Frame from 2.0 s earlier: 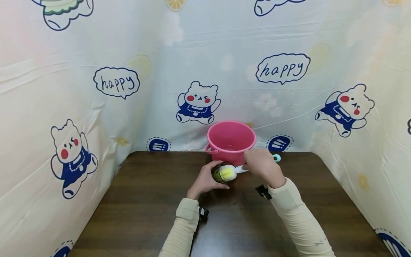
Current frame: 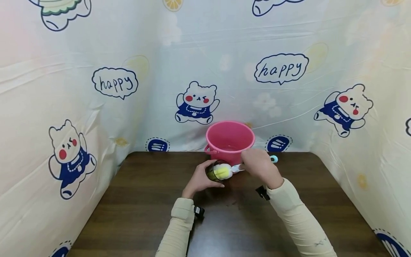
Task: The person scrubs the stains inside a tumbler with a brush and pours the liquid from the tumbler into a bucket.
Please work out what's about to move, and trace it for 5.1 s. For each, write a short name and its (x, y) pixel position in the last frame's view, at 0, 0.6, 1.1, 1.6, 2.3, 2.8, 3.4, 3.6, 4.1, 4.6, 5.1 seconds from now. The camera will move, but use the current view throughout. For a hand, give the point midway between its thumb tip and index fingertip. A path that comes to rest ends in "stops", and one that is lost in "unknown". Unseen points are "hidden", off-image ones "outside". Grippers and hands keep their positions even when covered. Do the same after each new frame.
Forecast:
sponge brush with blue handle: (241, 167) (242, 168) (242, 166) (242, 167) (244, 169) (247, 174) (249, 179) (249, 178) (248, 181) (245, 182) (243, 181)
right hand: (236, 169) (238, 169) (238, 170) (238, 170) (240, 171) (240, 177) (242, 182) (242, 180) (240, 184) (237, 184) (235, 183)

